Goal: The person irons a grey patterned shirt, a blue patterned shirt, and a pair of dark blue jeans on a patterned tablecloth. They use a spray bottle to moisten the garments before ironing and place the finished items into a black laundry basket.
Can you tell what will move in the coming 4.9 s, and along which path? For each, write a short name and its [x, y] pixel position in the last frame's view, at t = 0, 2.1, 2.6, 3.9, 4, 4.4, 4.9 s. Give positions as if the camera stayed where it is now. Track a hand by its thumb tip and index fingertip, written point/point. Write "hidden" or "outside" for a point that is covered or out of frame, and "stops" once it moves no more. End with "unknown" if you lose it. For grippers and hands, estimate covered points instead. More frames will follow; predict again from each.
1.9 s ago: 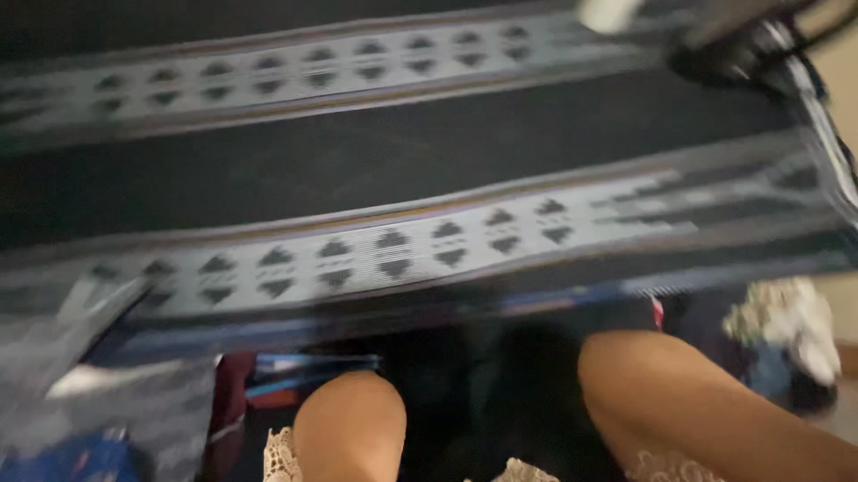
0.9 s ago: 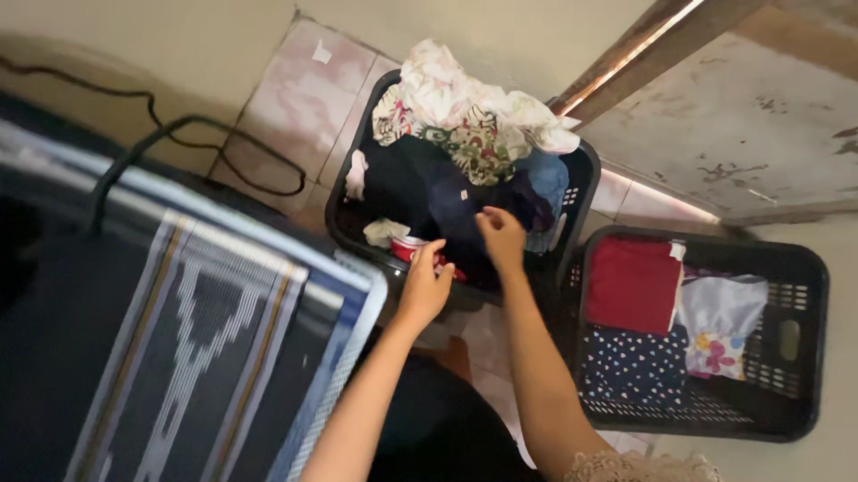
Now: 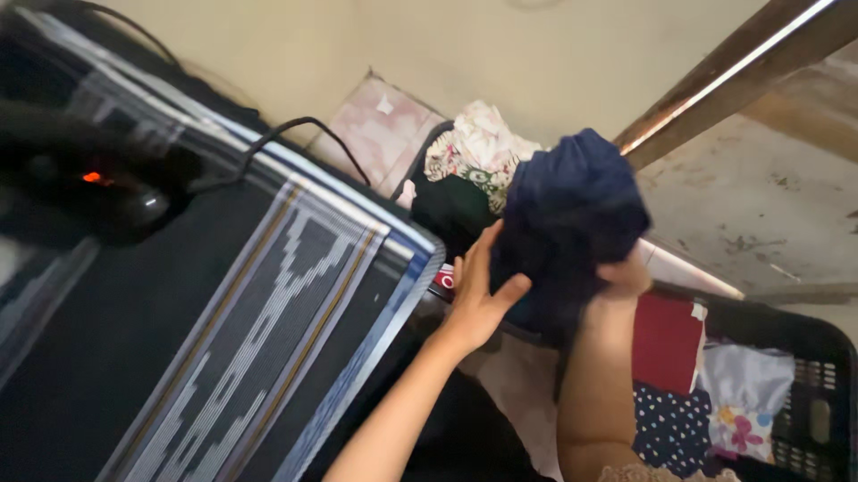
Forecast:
dark blue jeans with red trim: [570, 228] outside outside outside outside outside outside
black clothes iron: [94, 174] [94, 174] [94, 174] [94, 174] [94, 174] [94, 174] [97, 300]
left hand: [525, 279]/[489, 223] outside outside outside/[43, 464] [126, 478]/[68, 430] outside outside
right hand: [583, 238]/[583, 195] [200, 301]/[164, 287] [144, 333]/[165, 306] [194, 320]/[168, 277] [145, 409]/[102, 371] [196, 208]/[186, 166] [85, 303]/[110, 249]

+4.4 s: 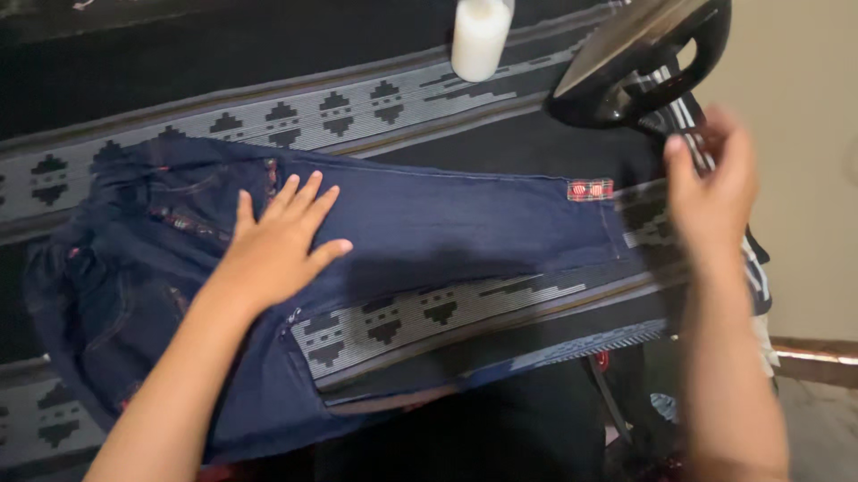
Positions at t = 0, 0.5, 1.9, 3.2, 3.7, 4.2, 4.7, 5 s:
dark blue jeans with red trim: [322, 268] [292, 264] [247, 297] [270, 299] [292, 281] [272, 297] [291, 281] [295, 282]
black clothes iron: [643, 67] [574, 167] [321, 266] [263, 227] [420, 231] [266, 277] [377, 260] [420, 247]
left hand: [343, 241]/[327, 185] [170, 199]/[113, 194] [105, 193]/[93, 194] [137, 196]/[133, 200] [137, 205]/[128, 224] [170, 239]/[131, 210] [137, 229]/[123, 215] [146, 224]/[125, 220]
right hand: [658, 154]/[690, 122] [582, 160]/[630, 139] [346, 265]/[390, 220] [267, 207]/[309, 169] [433, 230]/[485, 194] [293, 280]/[343, 244] [394, 274]/[431, 217] [427, 249]/[473, 209]

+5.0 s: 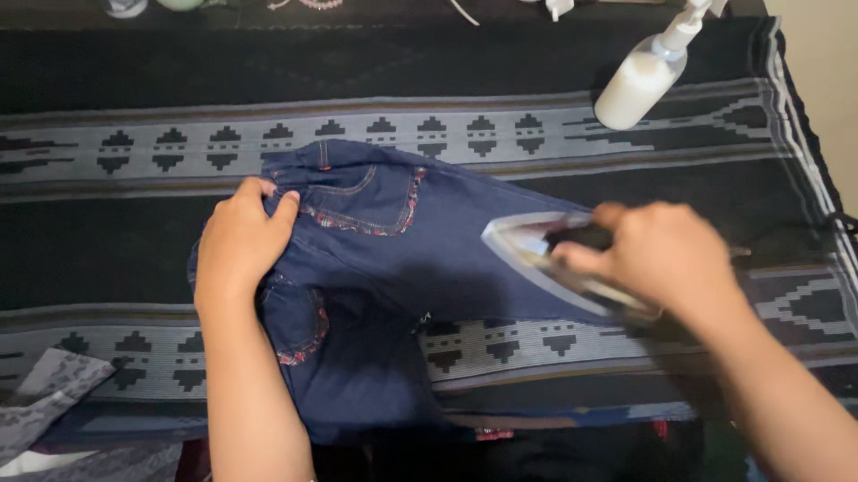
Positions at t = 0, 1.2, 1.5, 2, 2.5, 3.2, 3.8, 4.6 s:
dark blue jeans with red trim: [395, 274] [402, 268] [393, 257] [394, 275] stops
black clothes iron: [576, 261] [642, 275] [557, 254] [739, 311] [588, 221] [509, 241] [503, 257] [501, 296]
left hand: [291, 196]/[270, 189] [319, 177]/[305, 145] [438, 174]/[439, 140] [508, 269]/[520, 218] [433, 212]/[440, 175] [380, 195]/[387, 153] [388, 188]/[384, 158] [386, 185]/[381, 158]
right hand: [554, 265]/[600, 234] [620, 259]/[677, 253] [531, 248]/[572, 229] [712, 301]/[767, 279] [557, 214]/[608, 192] [486, 246]/[523, 213] [482, 258]/[511, 227] [484, 304]/[508, 261]

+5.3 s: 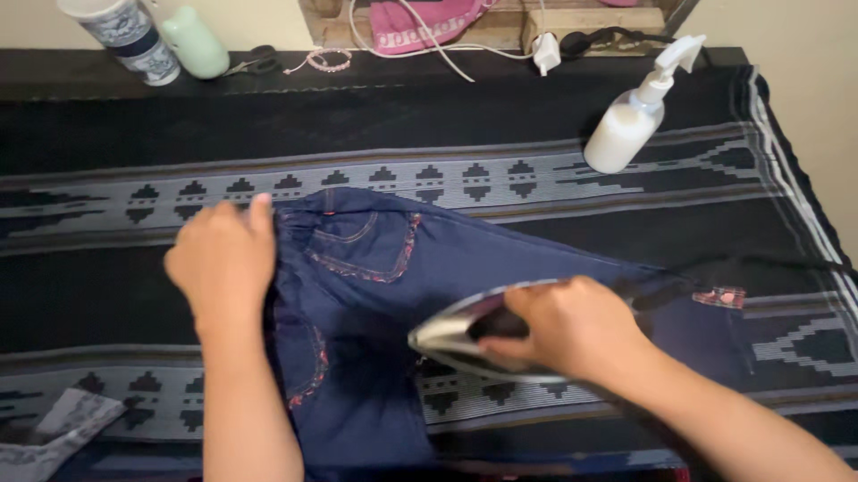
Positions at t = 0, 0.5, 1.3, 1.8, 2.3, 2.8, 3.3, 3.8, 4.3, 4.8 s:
dark blue jeans with red trim: [389, 321] [387, 321] [394, 320] [400, 337] [410, 305] stops
black clothes iron: [503, 335] [407, 242] [446, 246] [413, 303] [603, 274] [511, 233] [512, 248] [608, 307] [607, 343] [701, 350]
left hand: [263, 200]/[243, 232] [306, 243]/[281, 242] [301, 232]/[282, 236] [294, 215]/[285, 234] [302, 214]/[270, 203] [374, 245]/[365, 209] [375, 245]/[373, 210] [386, 241]/[378, 206] [430, 255]/[418, 201] [434, 263]/[411, 210]
right hand: [483, 342]/[515, 301] [377, 224]/[419, 205] [415, 233]/[458, 212] [384, 305]/[420, 273] [567, 276]/[606, 250] [475, 236]/[514, 213] [475, 241]/[510, 219] [574, 307]/[610, 282] [576, 353]/[609, 331] [659, 344]/[710, 330]

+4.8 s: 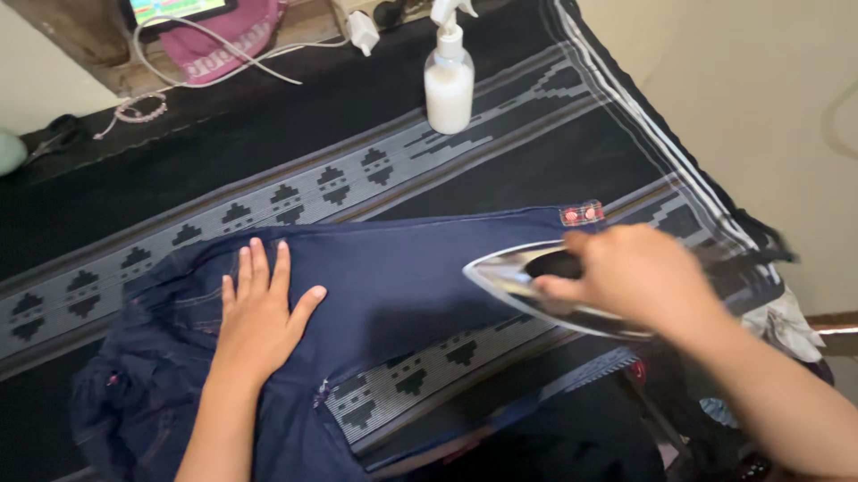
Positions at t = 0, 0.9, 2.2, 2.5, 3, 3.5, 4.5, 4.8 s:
dark blue jeans with red trim: [322, 335] [329, 331] [335, 374] [313, 392] [339, 436] [349, 352] [238, 289] [254, 291]
black clothes iron: [563, 281] [539, 151] [636, 75] stops
left hand: [320, 290]/[278, 245] [201, 299]/[157, 281] [193, 452]/[203, 426] [66, 462]/[97, 444] outside [83, 412]/[85, 382] [96, 379]/[68, 398] [117, 400]/[64, 414]
right hand: [537, 285]/[579, 252] [519, 162]/[548, 115] [522, 438]/[523, 419] outside/[386, 464] [608, 401]/[587, 376] [535, 294]/[525, 268] [502, 236]/[489, 206] [536, 220]/[537, 182]

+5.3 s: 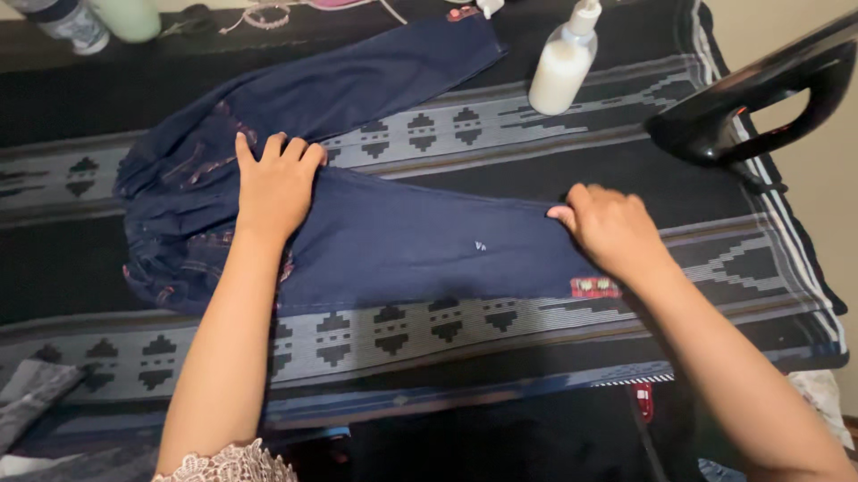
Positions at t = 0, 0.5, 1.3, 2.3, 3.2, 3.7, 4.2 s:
dark blue jeans with red trim: [328, 201] [312, 202] [312, 202] [312, 202] [272, 200] [269, 236] [260, 217]
black clothes iron: [753, 104] [753, 104] [495, 249] [502, 258] [309, 245] [362, 233] [331, 250]
left hand: [311, 168]/[321, 156] [479, 316]/[475, 235] [325, 242]/[303, 210] [310, 195]/[309, 152] [164, 235]/[114, 216] [153, 245]/[121, 219] [161, 236]/[123, 237]
right hand: [551, 216]/[570, 200] [735, 174]/[773, 167] [473, 249]/[518, 216] [484, 273]/[515, 226] [271, 239]/[310, 206] [314, 236]/[353, 200] [298, 244]/[339, 211]

